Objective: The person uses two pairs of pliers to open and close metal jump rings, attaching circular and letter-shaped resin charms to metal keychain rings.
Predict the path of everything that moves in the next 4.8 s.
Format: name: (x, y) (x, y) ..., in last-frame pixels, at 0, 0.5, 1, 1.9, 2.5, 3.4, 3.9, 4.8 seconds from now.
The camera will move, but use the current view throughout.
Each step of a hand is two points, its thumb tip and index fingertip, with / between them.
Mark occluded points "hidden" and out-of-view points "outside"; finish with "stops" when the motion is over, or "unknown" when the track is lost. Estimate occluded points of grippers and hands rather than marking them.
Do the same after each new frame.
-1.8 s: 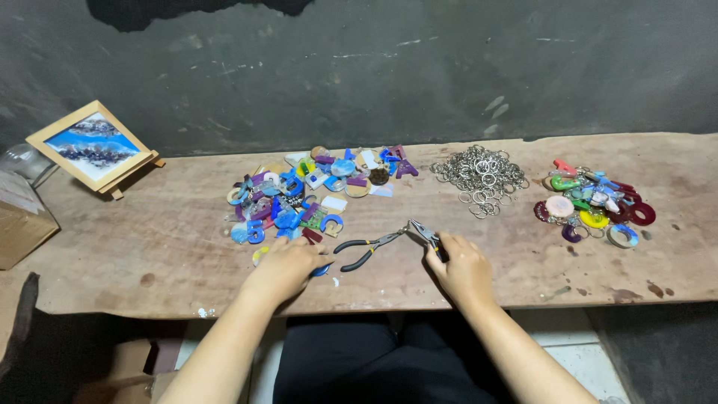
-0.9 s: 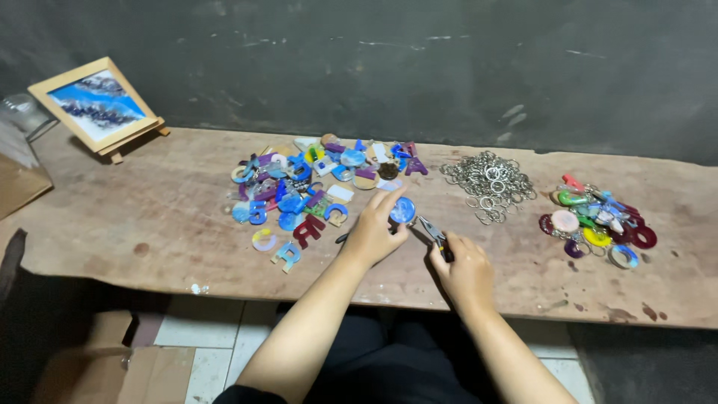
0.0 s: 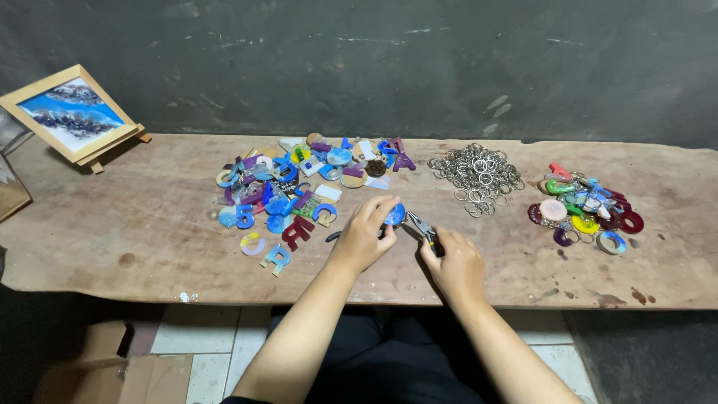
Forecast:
round blue resin charm: (395, 214) (395, 216) (405, 216) (404, 235) (395, 248) (404, 275) (401, 276) (399, 229)
black-handled long-nose pliers: (427, 233) (430, 233) (434, 233) (439, 247) (445, 261) (454, 288) (453, 289) (448, 245)
left hand: (387, 227)/(399, 199) (388, 227)/(399, 201) (407, 234)/(402, 214) (411, 227)/(412, 222) (412, 249)/(415, 246) (419, 287)/(422, 285) (418, 291)/(420, 286) (422, 234)/(422, 231)
right hand: (425, 243)/(432, 228) (426, 242)/(433, 228) (431, 245)/(439, 233) (435, 263)/(432, 255) (443, 276)/(440, 256) (459, 292)/(453, 269) (457, 293)/(454, 273) (444, 255)/(449, 234)

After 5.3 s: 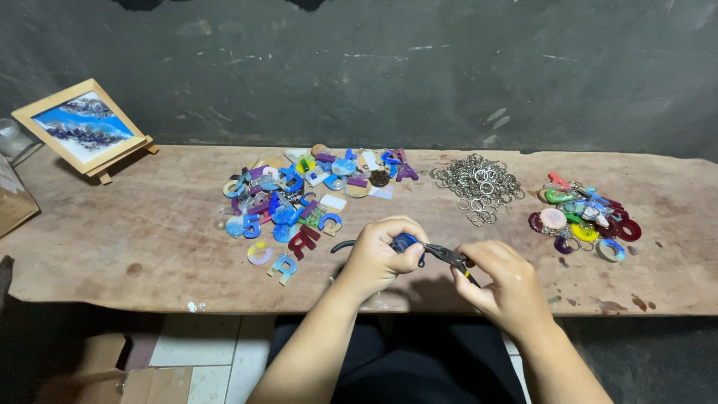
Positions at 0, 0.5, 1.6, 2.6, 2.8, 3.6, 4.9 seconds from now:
round blue resin charm: (405, 242) (424, 244) (418, 256) (570, 217) (578, 214) (581, 237) (581, 237)
black-handled long-nose pliers: (453, 259) (460, 253) (458, 253) (604, 208) (610, 203) (500, 190) (436, 236)
left hand: (423, 250)/(425, 249) (425, 242)/(431, 230) (426, 265)/(416, 255) (303, 260)/(315, 258) (306, 270)/(304, 254) (330, 272)/(328, 260) (400, 260)/(411, 254)
right hand: (456, 269)/(457, 259) (458, 267)/(458, 252) (433, 268)/(432, 266) (582, 217)/(583, 225) (592, 215)/(601, 221) (493, 199)/(501, 199) (426, 255)/(426, 259)

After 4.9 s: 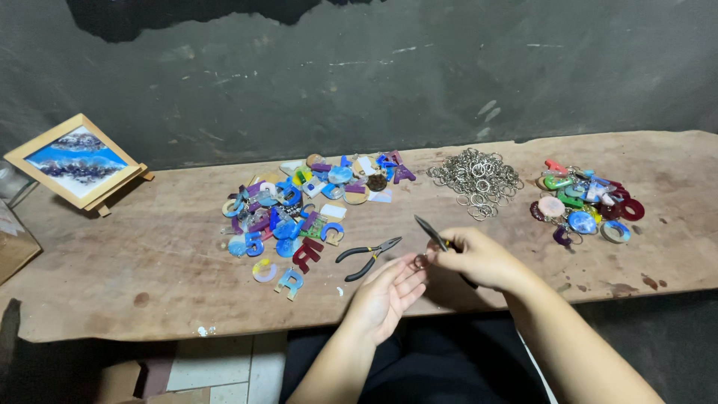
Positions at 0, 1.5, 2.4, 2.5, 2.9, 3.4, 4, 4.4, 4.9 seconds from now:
black-handled long-nose pliers: (436, 237) (426, 289) (445, 268) (450, 265) (450, 251) (450, 246) (437, 242) (429, 240) (428, 245)
slim black and yellow pliers: (374, 252) (374, 252) (375, 251) (376, 251) (374, 254) (348, 230) (345, 240) (368, 251) (383, 250)
metal keychain ring with chain: (420, 261) (386, 280) (418, 252) (419, 255) (420, 243) (426, 239) (414, 233) (406, 231) (408, 233)
left hand: (403, 263)/(414, 256) (391, 275)/(371, 261) (370, 266)/(370, 253) (371, 270)/(360, 262) (370, 263)/(361, 263) (366, 250)/(358, 239) (369, 289)/(354, 270) (357, 284)/(373, 273) (369, 282)/(382, 262)
right hand: (428, 257)/(429, 260) (441, 320)/(421, 285) (452, 297)/(449, 269) (457, 293)/(454, 262) (453, 277)/(454, 249) (451, 272)/(453, 244) (440, 265)/(438, 241) stops

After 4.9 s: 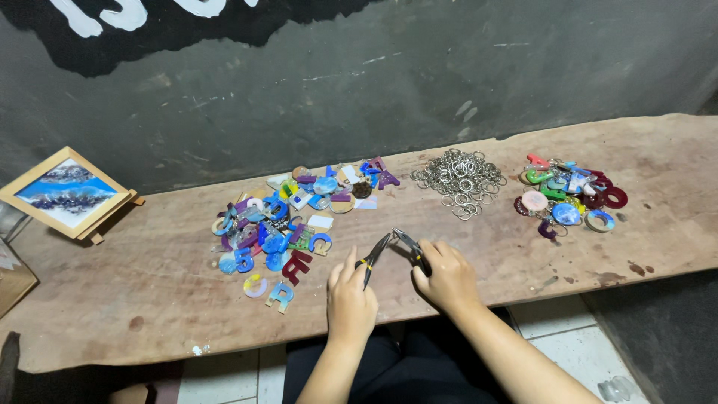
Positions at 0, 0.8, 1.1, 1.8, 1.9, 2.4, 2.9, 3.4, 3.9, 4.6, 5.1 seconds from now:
slim black and yellow pliers: (371, 257) (379, 234) (377, 233) (374, 238) (376, 237) (376, 238) (375, 241) (365, 253) stops
left hand: (357, 290)/(369, 269) (390, 242)/(384, 236) (388, 242)/(385, 236) (384, 242)/(383, 237) (386, 243)/(384, 236) (384, 242)/(383, 234) (383, 246)/(379, 241) (366, 261)/(360, 264) (365, 263)/(362, 264) (368, 265)/(359, 269) (378, 269)/(355, 267)

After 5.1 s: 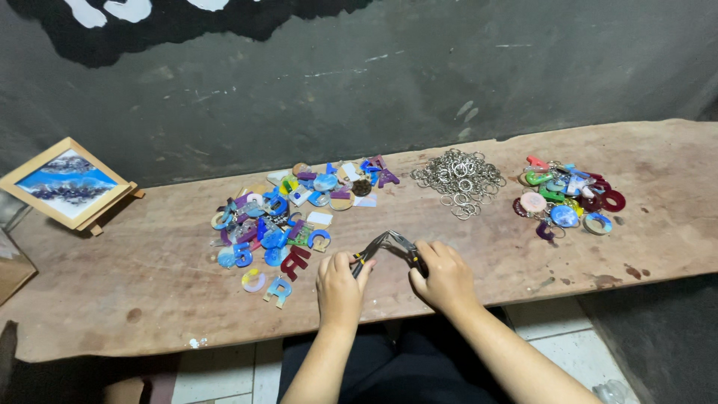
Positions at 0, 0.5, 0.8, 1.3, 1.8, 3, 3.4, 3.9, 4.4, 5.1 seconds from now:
left hand: (375, 266)/(352, 263) (376, 263)/(356, 249) (374, 262)/(359, 249) (380, 267)/(357, 253) (364, 257)/(352, 254) (378, 258)/(365, 258) (377, 259)/(363, 260) (384, 284)/(369, 268) (389, 278)/(376, 268) (395, 278)/(381, 267)
right hand: (415, 269)/(417, 246) (414, 269)/(417, 246) (414, 268)/(416, 247) (410, 263)/(413, 246) (403, 260)/(407, 243) (399, 259)/(405, 241) (405, 257)/(409, 241) (406, 258)/(408, 240) (404, 259)/(407, 241) (398, 259)/(404, 242)

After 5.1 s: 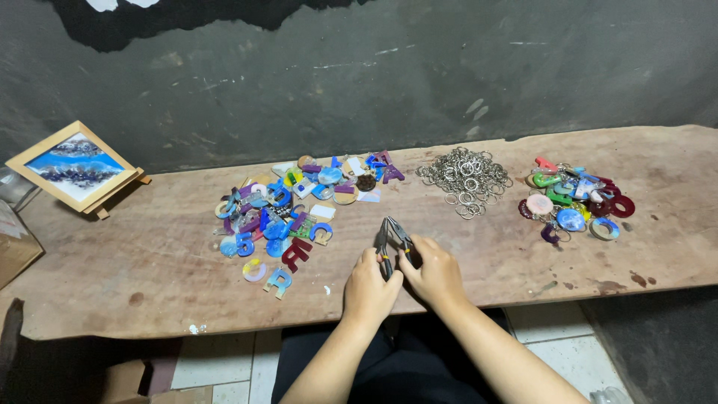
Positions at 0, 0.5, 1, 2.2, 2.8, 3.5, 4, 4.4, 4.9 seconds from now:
black-handled long-nose pliers: (406, 241) (407, 241) (412, 239) (412, 242) (412, 244) (411, 240) (415, 239) (424, 231) (422, 235)
slim black and yellow pliers: (381, 246) (383, 246) (385, 245) (378, 249) (379, 249) (373, 249) (357, 251) stops
metal keychain ring with chain: (388, 226) (391, 225) (388, 225) (381, 228) (395, 234) (392, 233) (399, 230) (407, 217) (397, 218)
left hand: (395, 273)/(382, 262) (394, 274)/(382, 260) (396, 274)/(384, 260) (384, 279)/(384, 267) (385, 281)/(387, 269) (377, 272)/(365, 261) (359, 266)/(353, 261) (357, 262)/(352, 256) (342, 260)/(334, 249)
right hand: (400, 255)/(407, 238) (404, 255)/(408, 238) (408, 255)/(412, 238) (409, 259)/(409, 239) (410, 259)/(412, 242) (408, 257)/(413, 240) (411, 254)/(415, 238) (419, 247)/(426, 231) (416, 249)/(424, 235)

